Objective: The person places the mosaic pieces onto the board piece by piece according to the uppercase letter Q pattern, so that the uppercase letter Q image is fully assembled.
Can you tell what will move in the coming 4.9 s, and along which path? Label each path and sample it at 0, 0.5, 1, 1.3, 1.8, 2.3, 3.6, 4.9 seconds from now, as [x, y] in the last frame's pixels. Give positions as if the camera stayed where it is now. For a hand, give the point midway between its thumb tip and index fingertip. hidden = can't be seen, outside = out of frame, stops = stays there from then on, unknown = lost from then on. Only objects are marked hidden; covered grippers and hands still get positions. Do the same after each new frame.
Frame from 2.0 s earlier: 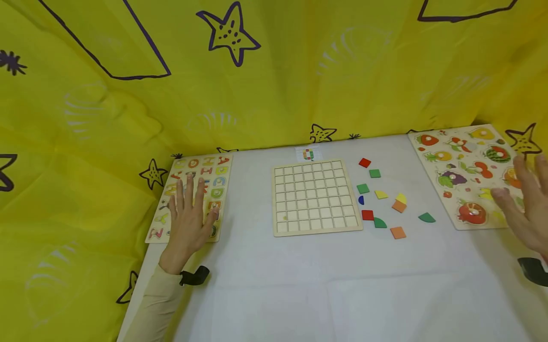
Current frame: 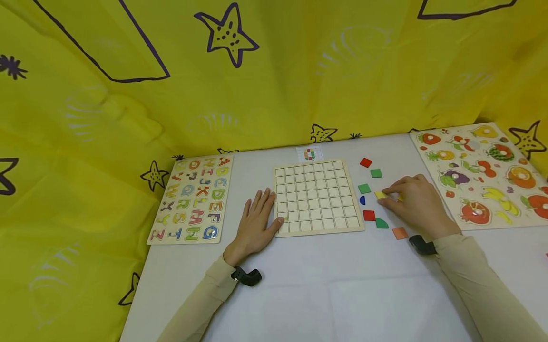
yellow quarter-circle mosaic piece: [381, 195] [380, 194] [382, 195] [383, 195] [381, 189] [373, 188] [311, 178] [300, 178]
right hand: [385, 198] [382, 198] [388, 199] [391, 199] [388, 191] [382, 188] [319, 178] [306, 178]

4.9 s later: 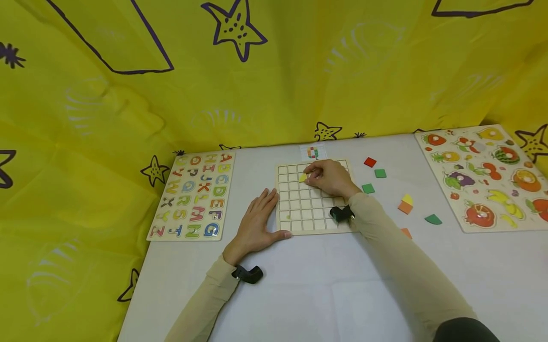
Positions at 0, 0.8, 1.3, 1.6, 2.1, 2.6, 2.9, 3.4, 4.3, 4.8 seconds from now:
red square mosaic piece: [370, 162] [370, 162] [370, 162] [370, 162] [370, 162] [370, 163] [368, 162] [347, 164] [315, 172] [314, 175]
right hand: [310, 177] [311, 176] [312, 175] [332, 166] [375, 162] [378, 165] [374, 161] [351, 164] [321, 173] [320, 175]

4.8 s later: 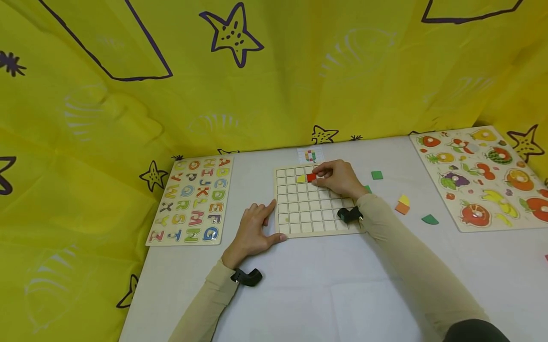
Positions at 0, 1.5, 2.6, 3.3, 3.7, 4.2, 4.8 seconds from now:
yellow quarter-circle mosaic piece: [404, 199] [404, 199] hidden [405, 196] [403, 196] [404, 193] [401, 188]
right hand: [318, 178] [317, 178] [363, 180] [406, 195] [407, 198] [408, 194] [403, 189]

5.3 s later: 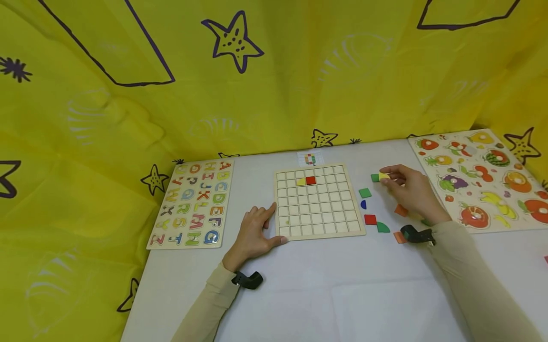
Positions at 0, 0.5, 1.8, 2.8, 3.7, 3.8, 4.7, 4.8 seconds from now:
yellow quarter-circle mosaic piece: [384, 176] [364, 174] [323, 179] stops
right hand: [386, 175] [368, 174] [327, 179] [325, 178] [325, 179] [325, 179] [373, 189] [378, 191]

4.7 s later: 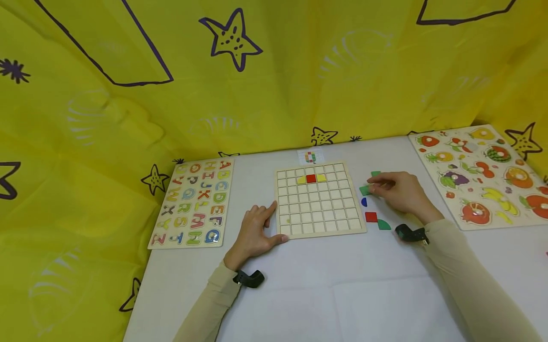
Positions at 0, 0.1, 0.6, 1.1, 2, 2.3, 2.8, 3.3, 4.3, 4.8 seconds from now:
green square mosaic piece: [366, 190] [366, 190] [366, 190] [366, 190] [366, 190] [366, 190] [365, 189] [357, 181] [326, 187] [322, 187]
right hand: [373, 187] [378, 189] [398, 198] [405, 206] [382, 191] [371, 189] [371, 188] [361, 181] [332, 187] [330, 186]

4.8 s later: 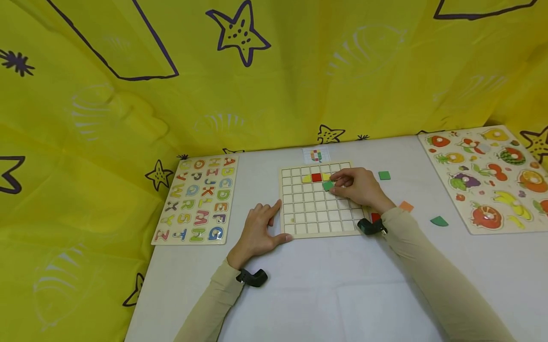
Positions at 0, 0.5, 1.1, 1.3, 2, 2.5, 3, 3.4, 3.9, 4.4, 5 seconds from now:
green square mosaic piece: [384, 175] [384, 175] [384, 175] [384, 175] [384, 175] [383, 174] [383, 173] [386, 175] [388, 173] [372, 179] [349, 185]
right hand: [336, 186] [335, 186] [337, 186] [337, 185] [338, 184] [374, 170] [384, 174] [388, 177] [390, 174] [373, 181] [354, 186]

